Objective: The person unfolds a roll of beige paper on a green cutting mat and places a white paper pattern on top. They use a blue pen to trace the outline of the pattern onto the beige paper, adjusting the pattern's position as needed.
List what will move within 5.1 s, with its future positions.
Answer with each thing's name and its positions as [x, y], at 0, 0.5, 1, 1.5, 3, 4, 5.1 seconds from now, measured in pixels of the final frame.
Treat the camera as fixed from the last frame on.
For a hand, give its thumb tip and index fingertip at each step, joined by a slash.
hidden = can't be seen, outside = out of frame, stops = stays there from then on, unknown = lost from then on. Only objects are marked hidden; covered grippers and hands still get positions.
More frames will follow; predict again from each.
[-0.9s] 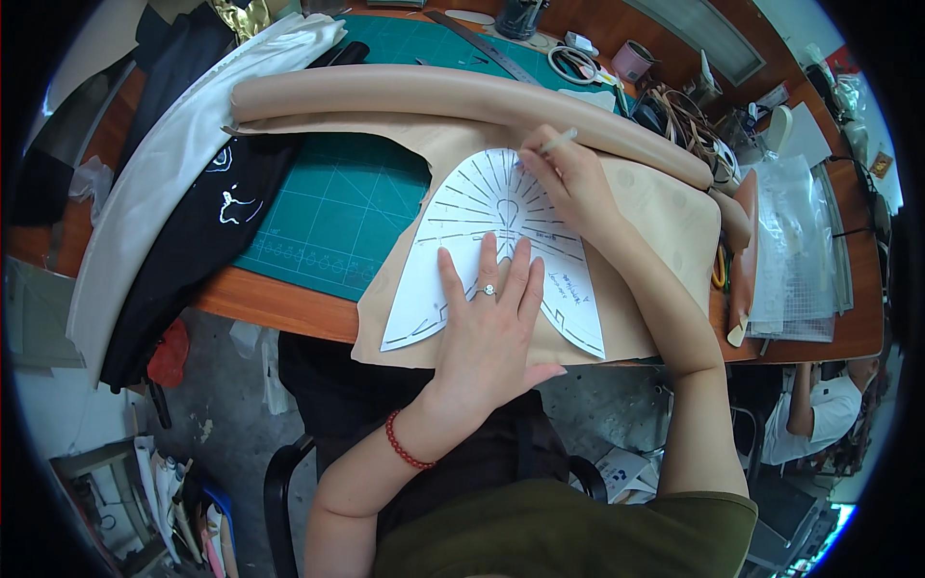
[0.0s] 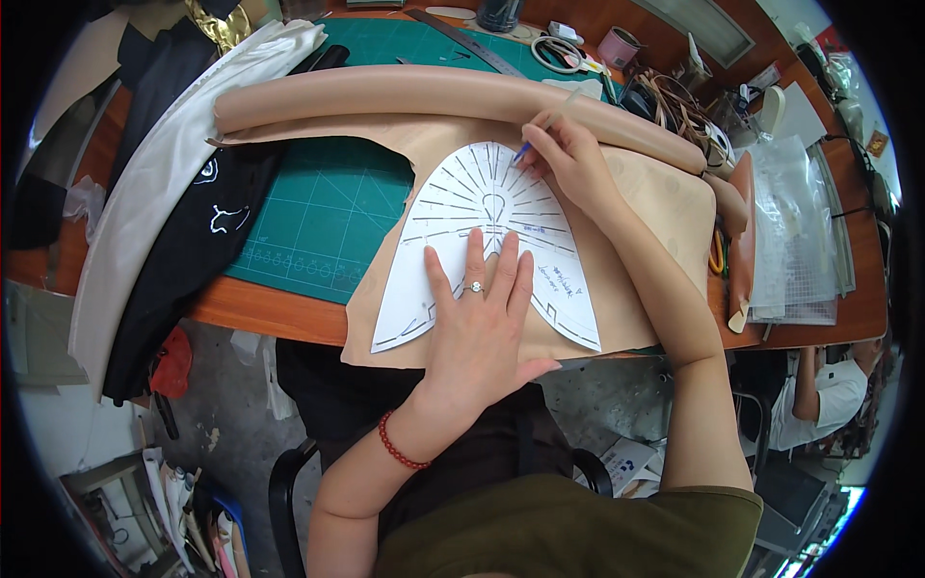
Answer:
white paper pattern: [488, 243] [488, 243] [488, 243] [488, 243] [478, 271] [417, 39] [406, 65]
blue pen with translucent barrel: [542, 133] [549, 149] [555, 158] [561, 165] [505, 155] [525, 18] hidden
partly unrolled beige paper roll: [517, 197] [517, 197] [517, 197] [517, 197] [517, 197] [517, 197] [521, 265]
right hand: [524, 131]/[523, 141] [530, 152]/[529, 159] [534, 163]/[532, 169] [541, 171]/[538, 178] [495, 188]/[492, 165] [507, 33]/[515, 32] [577, 175]/[575, 131]

